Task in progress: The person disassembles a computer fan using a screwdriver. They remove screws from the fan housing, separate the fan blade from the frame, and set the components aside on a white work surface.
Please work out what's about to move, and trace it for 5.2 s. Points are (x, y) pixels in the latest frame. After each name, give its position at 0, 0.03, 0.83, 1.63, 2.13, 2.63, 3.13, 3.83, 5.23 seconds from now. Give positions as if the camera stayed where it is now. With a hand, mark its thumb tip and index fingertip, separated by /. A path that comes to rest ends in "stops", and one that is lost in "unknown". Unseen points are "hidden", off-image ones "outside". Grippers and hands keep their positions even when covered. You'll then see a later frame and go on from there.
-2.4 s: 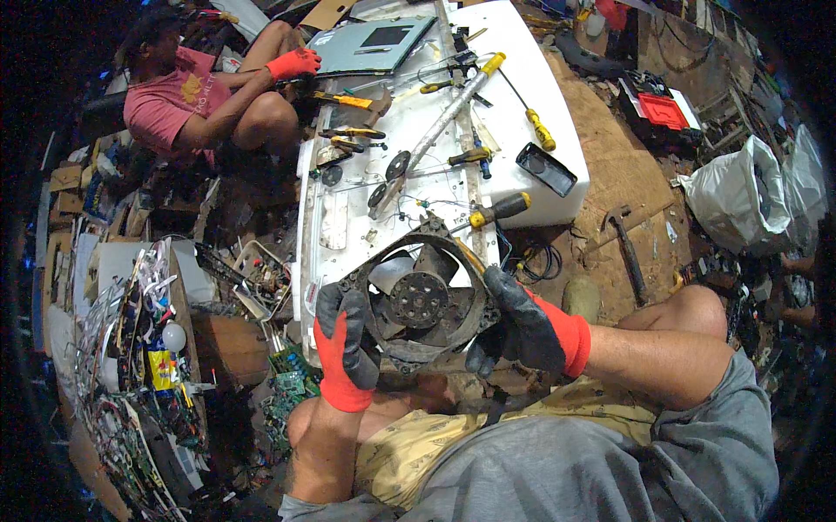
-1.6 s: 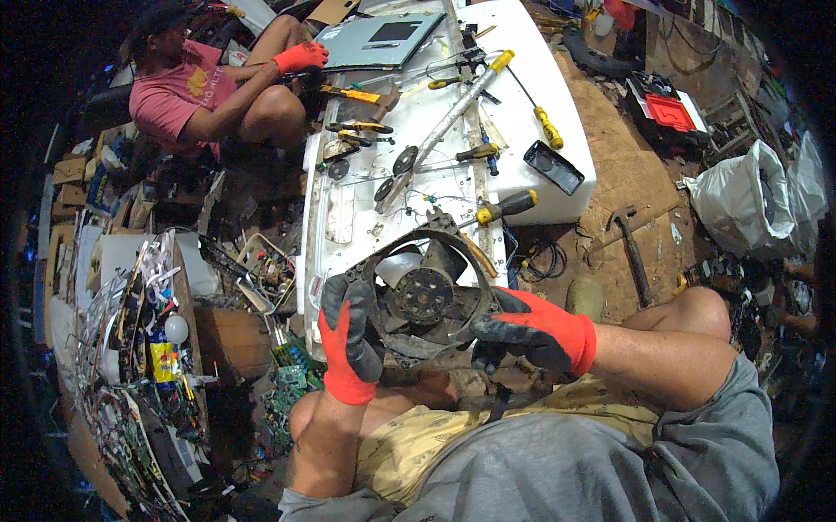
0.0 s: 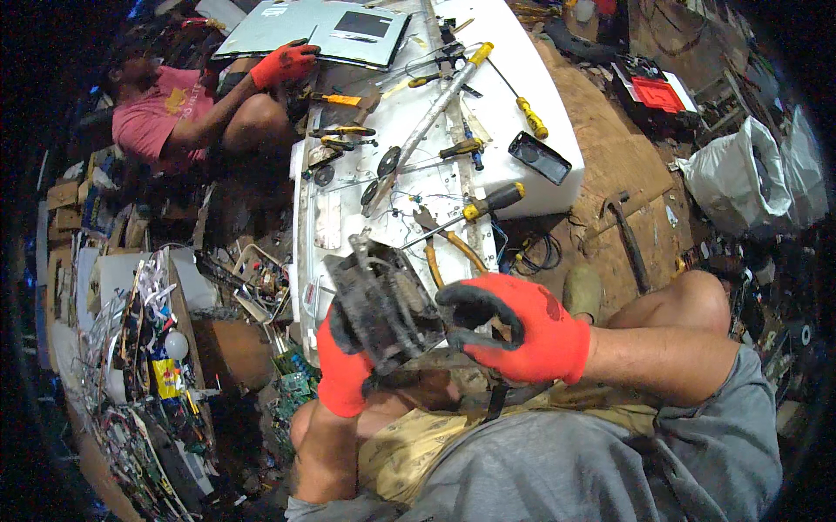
black square computer fan: (383, 307) (382, 308) (400, 329) (378, 338) (323, 319) (324, 336) (383, 315) (393, 296) (388, 298)
long screwdriver with black and yellow handle: (466, 214) (466, 214) (466, 214) (466, 214) (466, 214) (466, 214) (466, 214) (469, 250) (479, 273)
teal-handled screwdriver: hidden hidden hidden hidden (390, 316) (386, 306) (379, 257) stops
round cream label sticker: hidden hidden (411, 328) (384, 332) (325, 315) (326, 332) (384, 311) (392, 295) (387, 299)
left hand: (386, 320)/(371, 286) (376, 319)/(369, 286) (403, 317)/(422, 291) (350, 327)/(365, 311) (293, 316)/(301, 299) (292, 331)/(301, 317) (358, 315)/(346, 302) (410, 326)/(346, 292) (357, 257)/(327, 231)
right hand: (472, 347)/(451, 296) (473, 341)/(453, 287) (463, 369)/(440, 284) (458, 341)/(432, 294) (503, 216)/(479, 193) (434, 328)/(412, 324) (438, 253)/(413, 232) (528, 270)/(508, 231) (535, 307)/(514, 261)

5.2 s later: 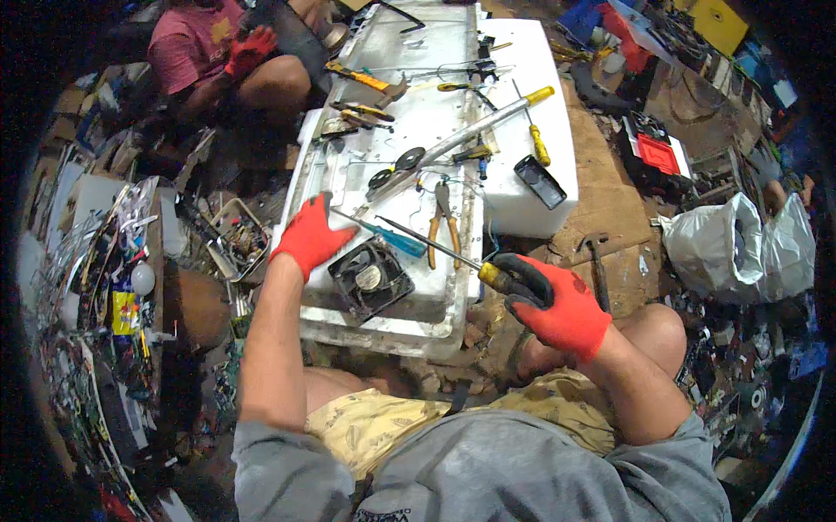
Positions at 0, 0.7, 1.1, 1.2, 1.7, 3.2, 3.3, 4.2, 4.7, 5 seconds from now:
long screwdriver with black and yellow handle: (474, 265) (457, 338) (455, 332) (455, 334) (478, 321) (423, 320) (421, 321) (415, 315) (440, 321) (429, 322)
left hand: (351, 230)/(326, 199) (395, 302)/(337, 295) (381, 299)/(353, 272) (381, 303)/(372, 277) (346, 291)/(297, 268) (396, 307)/(340, 297) stops
right hand: (517, 307)/(505, 263) (518, 386)/(503, 354) (522, 381)/(502, 349) (520, 381)/(500, 350) (538, 365)/(529, 328) (522, 381)/(488, 346) (522, 378)/(486, 342) (502, 377)/(471, 339) (522, 384)/(494, 350) (515, 380)/(486, 350)

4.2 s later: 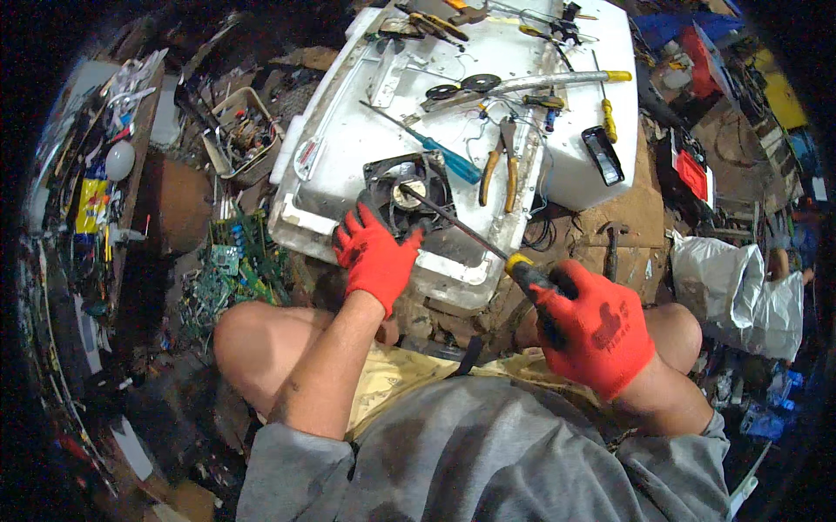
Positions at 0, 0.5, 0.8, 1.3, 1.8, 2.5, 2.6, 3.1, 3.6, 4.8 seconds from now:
black square computer fan: (408, 194) (408, 195) (408, 195) (412, 194) (419, 197) (424, 197) (425, 197) (422, 193) (422, 188) (418, 185)
long screwdriver with black and yellow handle: (500, 254) (523, 271) (523, 269) (498, 261) (533, 279) (521, 289) (521, 289) (512, 293) (522, 291) (512, 279)
round cream label sticker: (408, 194) (408, 194) (408, 194) (410, 193) (421, 196) (424, 195) (425, 196) (422, 193) (422, 188) (418, 184)
left hand: (418, 233)/(356, 205) (418, 233)/(353, 205) (420, 233)/(356, 205) (420, 231)/(357, 201) (432, 234)/(361, 201) (439, 234)/(367, 199) (438, 233)/(367, 199) (438, 229)/(374, 200) (438, 225)/(367, 194) (436, 217)/(371, 191)
right hand: (555, 347)/(535, 298) (572, 359)/(555, 315) (575, 354)/(553, 314) (532, 330)/(519, 297) (576, 354)/(574, 309) (564, 371)/(559, 325) (564, 373)/(558, 324) (547, 385)/(540, 337) (553, 369)/(551, 323) (550, 367)/(541, 308)

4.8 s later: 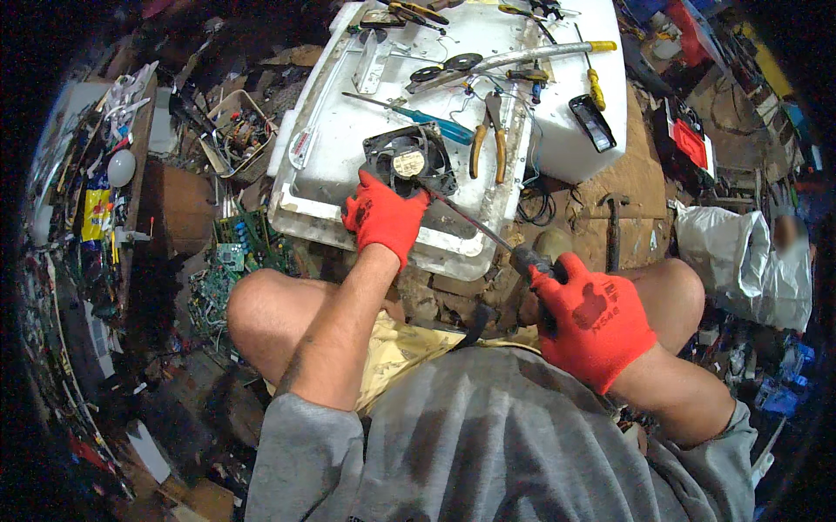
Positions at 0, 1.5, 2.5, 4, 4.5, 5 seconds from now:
black square computer fan: (409, 164) (424, 171) (426, 177) (431, 178) (434, 180) (430, 174)
long screwdriver with black and yellow handle: (504, 244) (527, 252) (525, 259) (524, 267) (512, 258) (531, 237)
round cream label sticker: (409, 163) (424, 171) (426, 177) (432, 181) (436, 182) (430, 174)
left hand: (429, 194)/(365, 175) (458, 227)/(439, 198) (451, 233)/(437, 206) (465, 239)/(449, 211) (460, 238)/(451, 215) (438, 215)/(424, 187)
right hand: (549, 331)/(536, 271) (570, 336)/(562, 290) (568, 344)/(560, 292) (565, 356)/(563, 309) (553, 355)/(551, 306) (559, 309)/(563, 264)

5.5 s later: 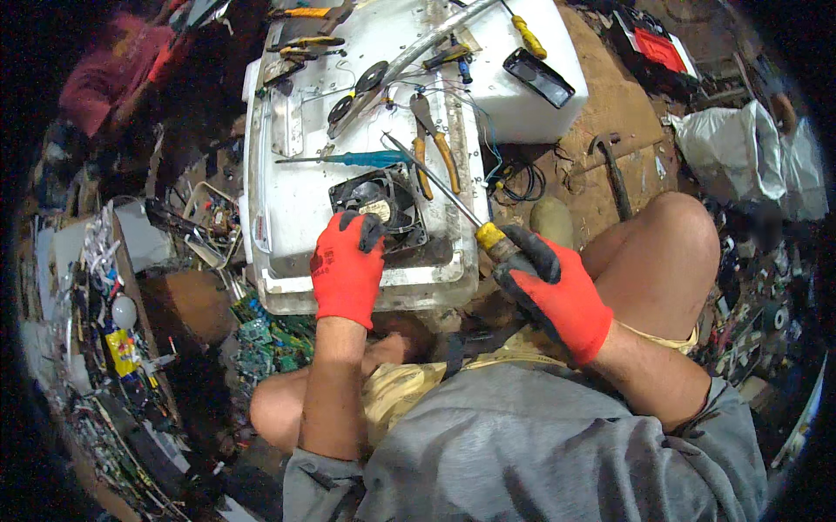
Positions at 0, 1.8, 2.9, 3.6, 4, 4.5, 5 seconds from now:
long screwdriver with black and yellow handle: (468, 214) (405, 159) (405, 159) (406, 161) stops
left hand: (377, 243)/(365, 222) (373, 226)/(358, 204) (374, 219)/(356, 203) (359, 219)/(347, 208) (350, 218)/(337, 207) (331, 209)/(328, 203) (301, 191)/(287, 186)
right hand: (507, 275)/(501, 237) (414, 221)/(441, 177) stops

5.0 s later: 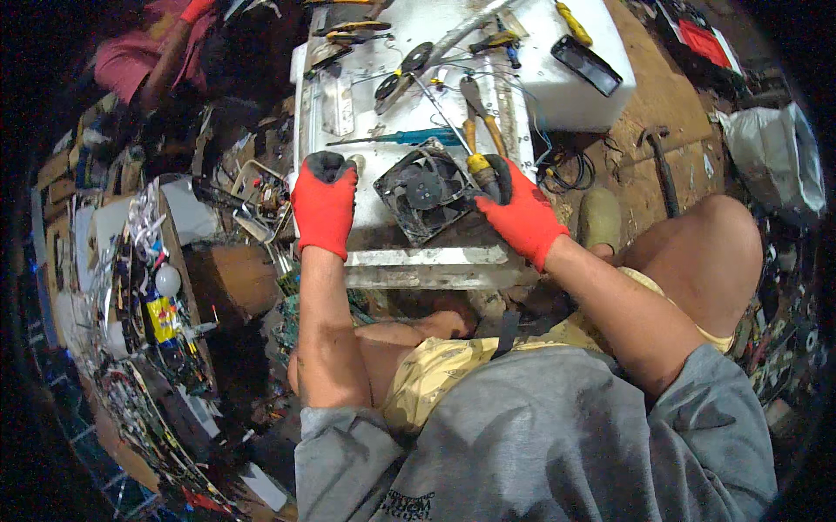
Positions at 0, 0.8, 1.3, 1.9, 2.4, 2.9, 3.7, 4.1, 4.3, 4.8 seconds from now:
black square computer fan: (426, 191) (430, 189) (436, 189) (430, 198) (411, 204) (411, 210) (423, 205) (439, 190) (428, 190) (408, 194)
long screwdriver with black and yellow handle: (462, 144) (498, 139) (498, 159) (534, 252) (534, 298) (538, 300) (557, 294) (569, 277) (565, 262) (548, 276)
left hand: (351, 169)/(338, 164) (437, 211)/(395, 145) (453, 172)/(401, 120) (428, 223)/(378, 180) (415, 234)/(354, 193) (412, 233)/(357, 172) (428, 232)/(388, 169) (460, 238)/(448, 180) (437, 225)/(426, 169) (409, 220)/(373, 151)
right hand: (477, 200)/(493, 162) (531, 197)/(533, 150) (545, 222)/(543, 166) (597, 342)/(581, 261) (602, 349)/(574, 316) (599, 340)/(581, 314) (618, 356)/(608, 306) (625, 329)/(619, 286) (620, 316)/(609, 271) (608, 336)/(597, 283)

